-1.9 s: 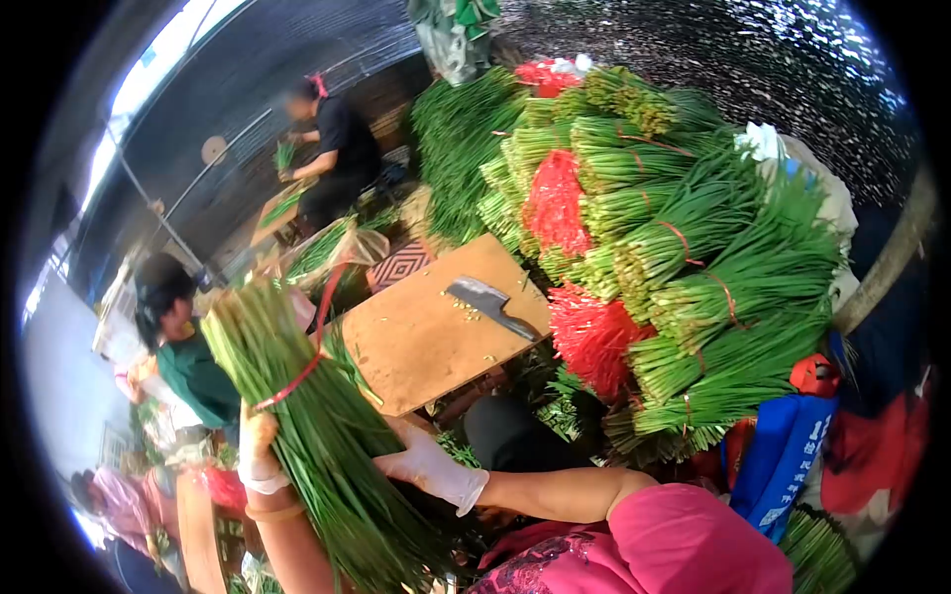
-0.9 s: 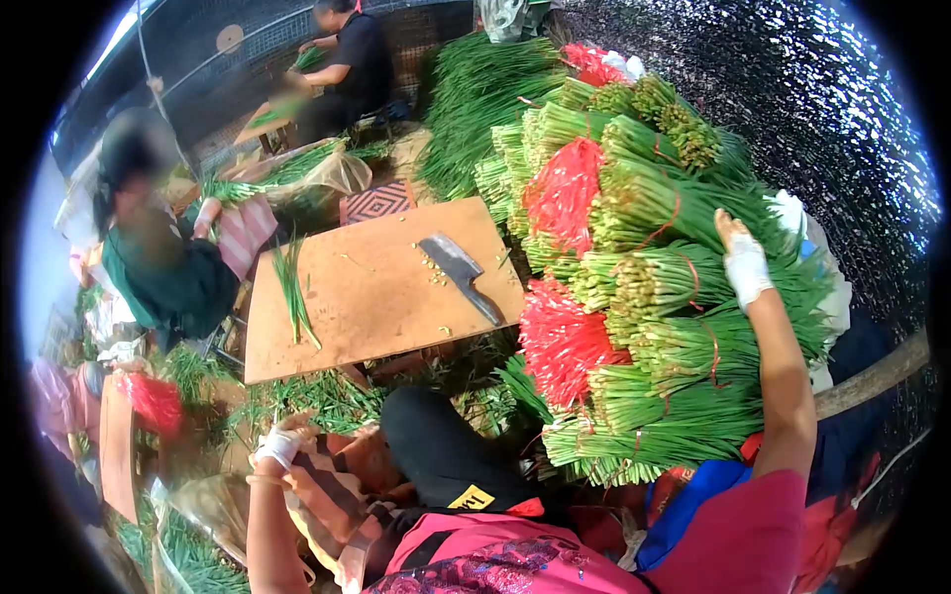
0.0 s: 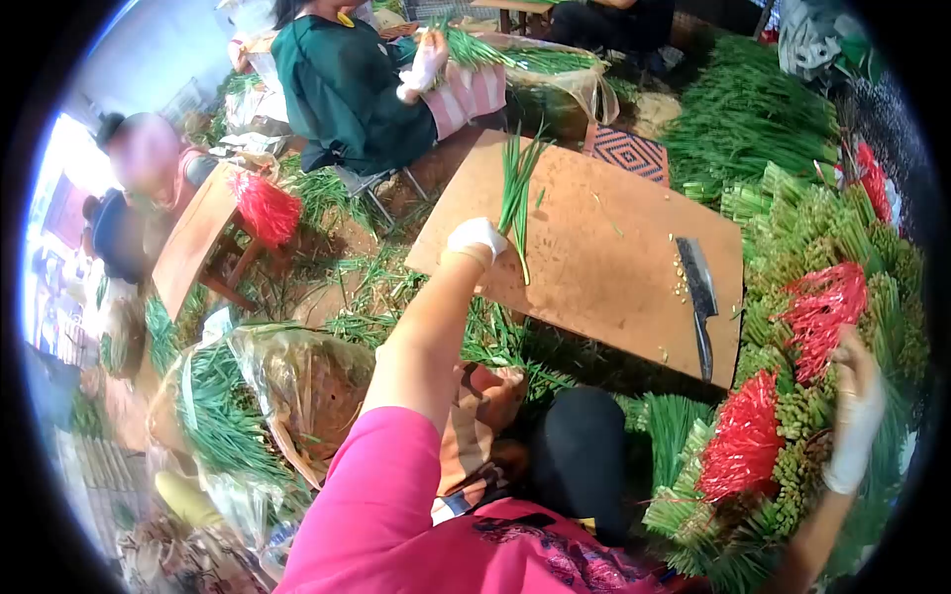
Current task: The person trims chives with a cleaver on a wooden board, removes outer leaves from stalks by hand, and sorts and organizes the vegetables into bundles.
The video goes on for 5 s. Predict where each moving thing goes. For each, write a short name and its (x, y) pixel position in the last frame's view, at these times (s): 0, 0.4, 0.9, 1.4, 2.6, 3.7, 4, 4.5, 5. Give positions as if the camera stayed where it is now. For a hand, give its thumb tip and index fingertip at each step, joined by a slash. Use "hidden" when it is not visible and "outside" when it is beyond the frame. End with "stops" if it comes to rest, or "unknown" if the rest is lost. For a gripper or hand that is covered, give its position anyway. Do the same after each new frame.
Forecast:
small bunch of loose chive stalks: (516, 196) (512, 198) (480, 195) (394, 202) (643, 277) (621, 292) stops
cleaver with dark handle: (698, 294) (698, 294) (695, 288) (701, 291) (717, 320) hidden hidden hidden hidden
blue-lettered plastic bag of chives: (253, 508) (253, 508) (253, 508) (253, 508) (253, 508) (253, 508) (248, 539) (287, 538) (253, 544)
left hand: (502, 241)/(488, 240) (503, 262)/(501, 268) (474, 247)/(477, 268) (429, 289)/(442, 297) (602, 330)/(586, 310) (286, 489)/(273, 479) (288, 482)/(261, 462) outside/(363, 591) (273, 558)/(266, 549)
right hand: (841, 363)/(845, 334) (522, 275)/(536, 271) (687, 339)/(705, 310) (696, 337)/(718, 309) (703, 349)/(726, 323) (297, 470)/(279, 470) (313, 448)/(317, 448) (272, 415)/(253, 403) (326, 419)/(314, 416)

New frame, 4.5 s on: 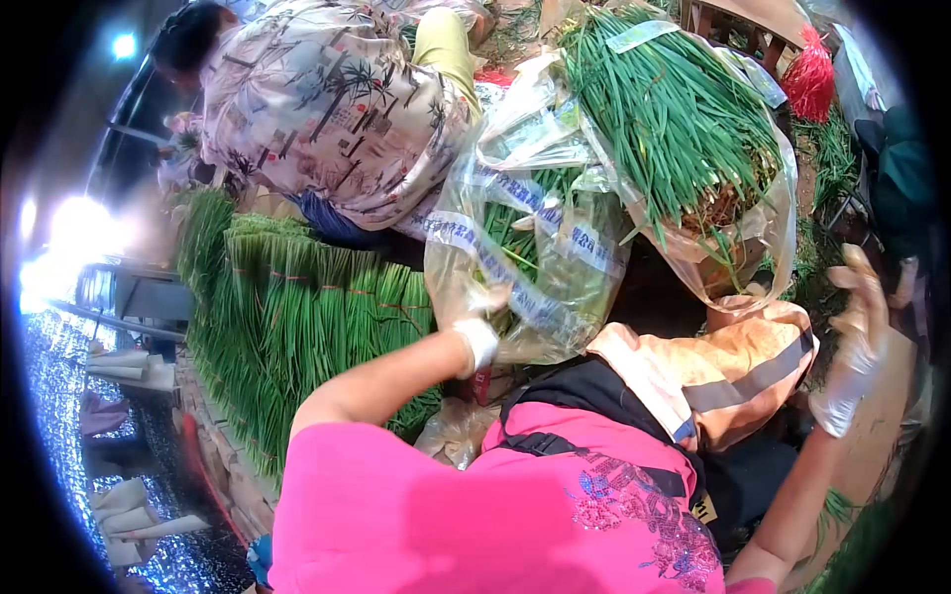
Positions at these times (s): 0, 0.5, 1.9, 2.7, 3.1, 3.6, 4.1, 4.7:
cleaver with dark handle: hidden hidden (821, 355) (574, 244) (565, 268) (574, 297) (610, 280) (509, 354)
blue-lettered plastic bag of chives: (528, 238) (562, 219) (545, 243) (510, 243) (517, 244) (507, 215) (485, 233) (515, 242)
left hand: (488, 369)/(489, 348) (532, 254)/(541, 238) (542, 212)/(530, 206) (515, 231)/(508, 213) (502, 232)/(499, 224) (401, 135)/(405, 124) (393, 184)/(405, 164) (443, 255)/(439, 258)
right hand: (851, 301)/(851, 266) (822, 339)/(819, 320) (797, 424)/(813, 393) (583, 277)/(583, 275) (574, 295)/(573, 296) (590, 321)/(588, 326) (631, 324)/(622, 316) (515, 375)/(522, 376)

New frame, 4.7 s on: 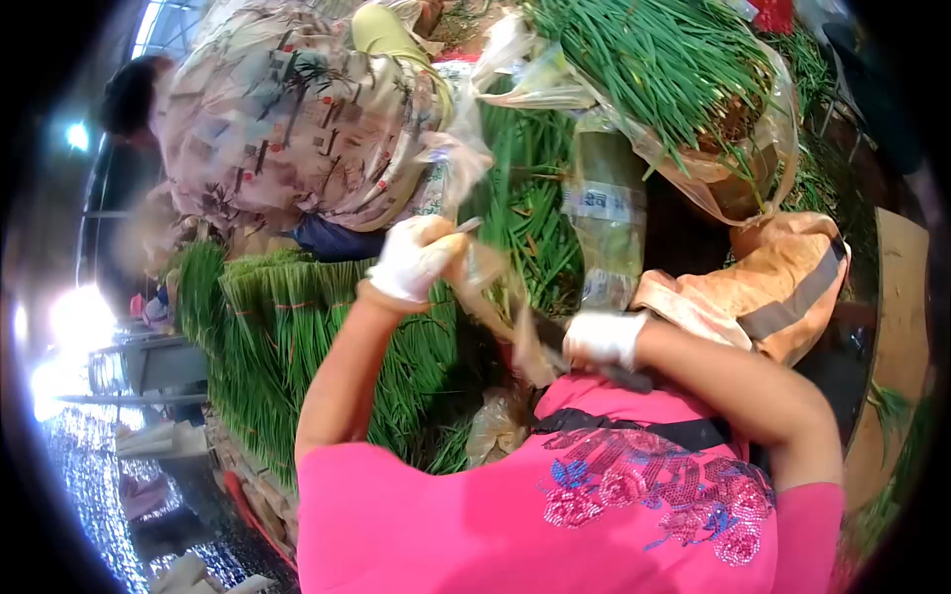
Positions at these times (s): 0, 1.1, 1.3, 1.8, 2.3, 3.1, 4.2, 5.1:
cleaver with dark handle: (556, 336) (592, 75) (623, 55) (571, 92) (556, 125) hidden hidden hidden
blue-lettered plastic bag of chives: (542, 208) (521, 135) (536, 151) (531, 185) (528, 175) (568, 171) (529, 180) (521, 196)
left hand: (461, 244)/(456, 248) outside (539, 43)/(552, 40) (552, 96)/(535, 104) (501, 74)/(498, 74) (463, 91)/(470, 80) (448, 249)/(437, 232) (487, 280)/(437, 254)
right hand: (568, 357)/(575, 356) (607, 91)/(604, 98) (640, 76)/(641, 80) (577, 111)/(584, 124) (566, 156)/(575, 158) (866, 458)/(882, 455) (652, 209)/(647, 208) (529, 291)/(535, 299)

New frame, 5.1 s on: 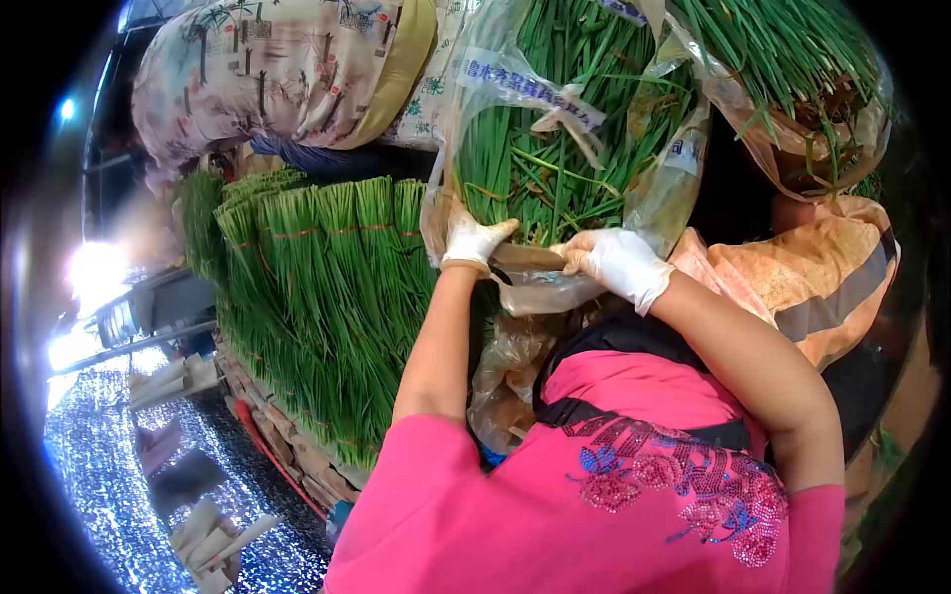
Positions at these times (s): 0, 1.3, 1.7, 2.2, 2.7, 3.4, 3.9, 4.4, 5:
blue-lettered plastic bag of chives: (568, 141) (516, 94) (516, 94) (566, 106) (598, 124) stops
bunch of untrimmed chives: (490, 163) (493, 153) (603, 126) (600, 139) (576, 132) (500, 135) (494, 166) (466, 225) (452, 122)
left hand: (512, 223)/(453, 189) (495, 205)/(467, 166) (634, 228)/(587, 150) (506, 165)/(520, 167) (551, 161)/(557, 148) (459, 188)/(500, 169) (448, 235)/(507, 213) (443, 341)/(496, 315) (427, 339)/(486, 308)
right hand: (566, 258)/(571, 263) (492, 220)/(493, 226) (632, 178)/(616, 174) (644, 170)/(624, 170) (596, 170)/(583, 187) (664, 212)/(654, 176) (558, 223)/(554, 241) (575, 149)/(554, 155) unknown

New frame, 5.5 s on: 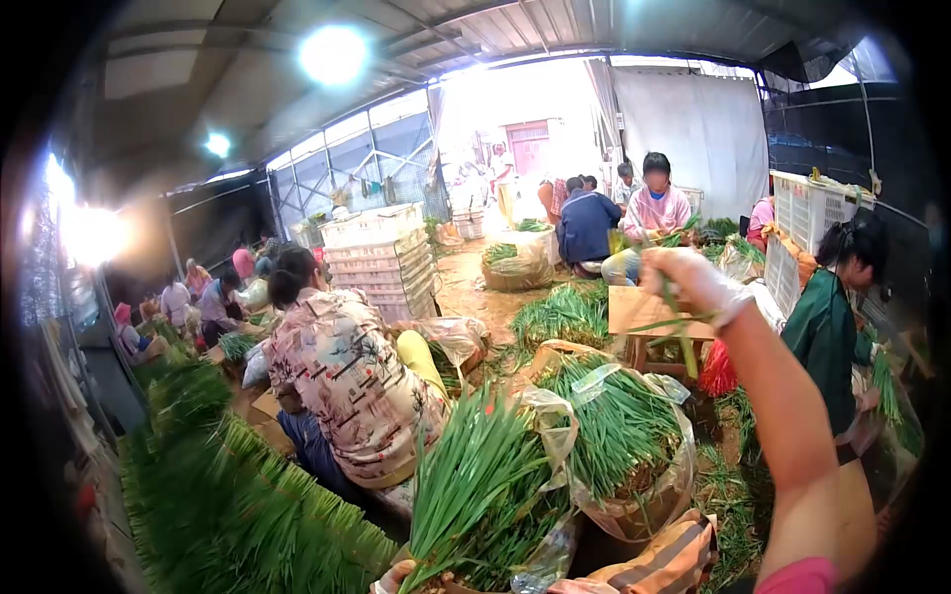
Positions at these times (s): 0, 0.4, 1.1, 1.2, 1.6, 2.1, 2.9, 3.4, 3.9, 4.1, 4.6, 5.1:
bunch of untrimmed chives: (461, 490) (466, 456) (626, 429) (647, 432) (781, 478) (658, 392) (815, 465) (802, 588) outside outside hidden hidden
left hand: (404, 554)/(442, 552) (420, 534)/(459, 533) (549, 504)/(598, 497) (579, 502)/(622, 496) (728, 515)/(746, 529) (589, 469)/(635, 476) (760, 500)/(780, 518) outside outside outside outside/(798, 575) (887, 488)/(895, 465)
right hand: (650, 255)/(652, 282) (672, 244)/(669, 260) (741, 562)/(761, 542) (750, 554)/(769, 531) (775, 560)/(774, 552) (756, 299)/(756, 303) (816, 589)/(818, 590) unknown

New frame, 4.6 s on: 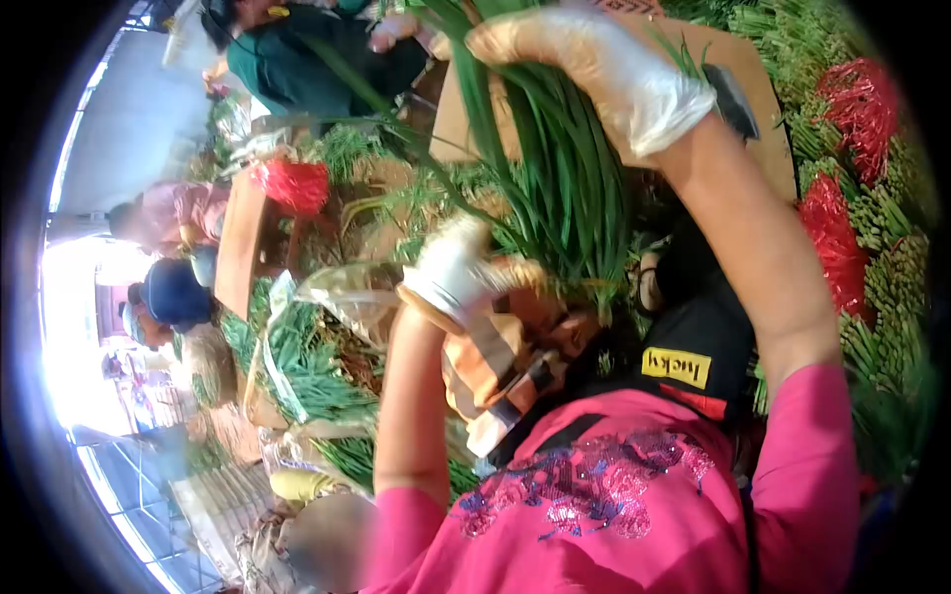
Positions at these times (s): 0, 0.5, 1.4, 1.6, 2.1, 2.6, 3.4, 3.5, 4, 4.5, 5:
bunch of untrimmed chives: (565, 171) (471, 25) (430, 317) (420, 356) (412, 373) (421, 376) (406, 389) (408, 388) (415, 379) (411, 375) (413, 363)
left hand: (535, 268)/(514, 196) (449, 17)/outside (299, 303)/(297, 284) (324, 367)/(321, 358) (327, 390)/(324, 380) (333, 405)/(324, 391) (329, 416)/(311, 397) (327, 417)/(309, 394) (329, 402)/(319, 383) (323, 401)/(313, 386) (327, 405)/(324, 394)
right hand: (476, 40)/(455, 43) outside (478, 270)/(466, 294) (526, 336)/(535, 354) (525, 341)/(513, 327) (608, 175)/(601, 183) (466, 295)/(468, 292) (456, 330)/(453, 322) (604, 184)/(602, 192) (479, 258)/(474, 251) (508, 290)/(497, 284)

